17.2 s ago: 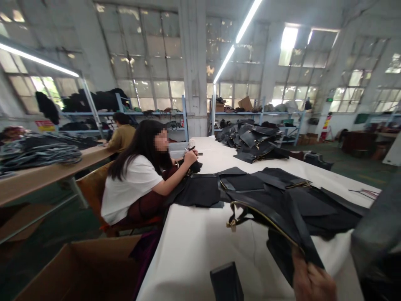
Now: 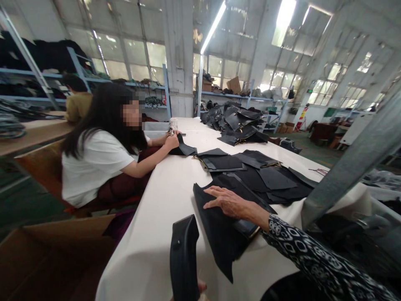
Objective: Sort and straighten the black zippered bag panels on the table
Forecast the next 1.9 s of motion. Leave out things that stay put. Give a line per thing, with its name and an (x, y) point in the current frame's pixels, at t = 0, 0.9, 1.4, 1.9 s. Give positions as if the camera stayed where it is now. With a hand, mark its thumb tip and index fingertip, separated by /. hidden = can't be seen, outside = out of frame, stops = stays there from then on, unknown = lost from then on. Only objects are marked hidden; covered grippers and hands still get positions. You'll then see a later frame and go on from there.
black handheld tool: hidden hidden (215, 260) (221, 254)
black zippered bag panel: (227, 221) (245, 233) (248, 242) (257, 249)
right hand: (221, 202)/(205, 208) (248, 175)/(257, 183) (256, 200)/(256, 209) (271, 228)/(255, 225)

